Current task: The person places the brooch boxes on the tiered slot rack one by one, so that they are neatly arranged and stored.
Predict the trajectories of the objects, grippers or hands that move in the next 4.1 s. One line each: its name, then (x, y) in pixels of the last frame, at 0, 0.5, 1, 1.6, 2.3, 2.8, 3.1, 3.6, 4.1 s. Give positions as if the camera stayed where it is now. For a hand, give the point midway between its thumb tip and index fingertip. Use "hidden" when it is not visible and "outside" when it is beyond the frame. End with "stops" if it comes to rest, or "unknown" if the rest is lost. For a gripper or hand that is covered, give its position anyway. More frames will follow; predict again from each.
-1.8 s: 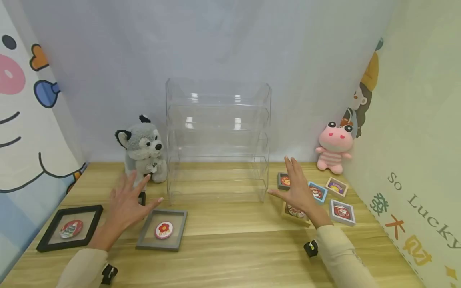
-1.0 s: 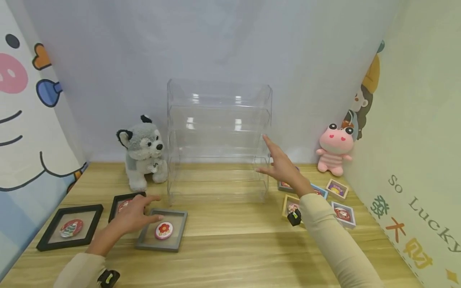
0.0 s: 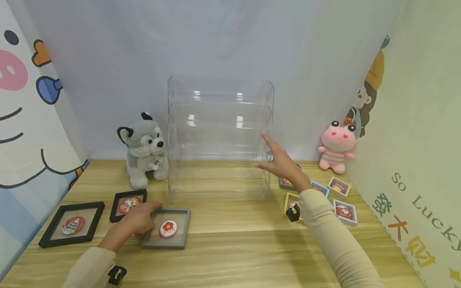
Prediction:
gray brooch box with red flower badge: (167, 229) (168, 228) (175, 214) (187, 168) (195, 121) (199, 102) (197, 95) (200, 98) (199, 107)
left hand: (158, 212) (158, 209) (165, 196) (177, 154) (184, 109) (187, 91) (186, 86) (190, 89) (191, 95)

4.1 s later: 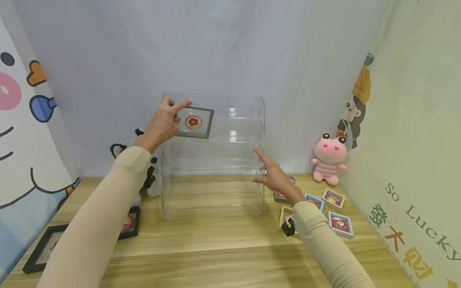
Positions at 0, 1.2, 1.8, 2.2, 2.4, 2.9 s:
left hand: (186, 111) (181, 111) (169, 107) (138, 130) (123, 144) (107, 167)

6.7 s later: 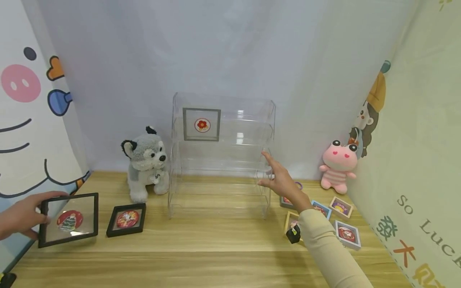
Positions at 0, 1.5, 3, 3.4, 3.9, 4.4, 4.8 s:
large black brooch box with Christmas tree badge: (69, 220) (155, 158) (235, 121) (244, 117) (248, 113) (249, 116) (250, 125)
left hand: (64, 205) (149, 144) (225, 111) (233, 107) (238, 104) (240, 107) (241, 114)

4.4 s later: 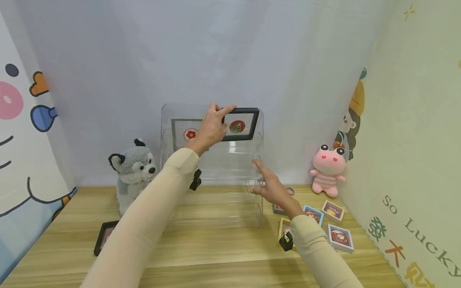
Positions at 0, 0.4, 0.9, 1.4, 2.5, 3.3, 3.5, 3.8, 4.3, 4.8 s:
large black brooch box with Christmas tree badge: (238, 125) (239, 133) stops
left hand: (228, 116) (230, 123) (230, 126) (228, 126) (230, 118) (194, 136) (181, 146) (166, 159) (145, 182) (122, 213)

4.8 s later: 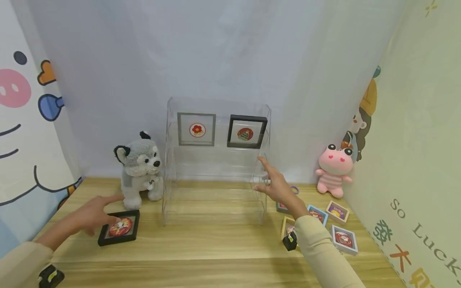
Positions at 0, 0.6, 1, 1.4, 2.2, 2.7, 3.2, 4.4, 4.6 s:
small black brooch box with red-orange badge: (120, 227) (120, 227) (119, 227) (120, 227) (119, 226) (118, 226) (126, 221) (177, 168) (184, 158)
left hand: (126, 205) (119, 213) (118, 214) (120, 214) (119, 213) (119, 214) (126, 208) (172, 157) (177, 148)

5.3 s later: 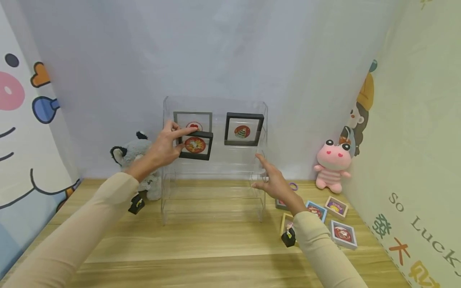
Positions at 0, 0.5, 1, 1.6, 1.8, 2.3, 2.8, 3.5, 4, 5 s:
small black brooch box with red-orange badge: (194, 145) (195, 149) (194, 152) (192, 155) stops
left hand: (189, 137) (190, 141) (189, 144) (187, 147) (187, 147) (184, 143) (170, 151) (171, 186) (173, 191) (172, 192)

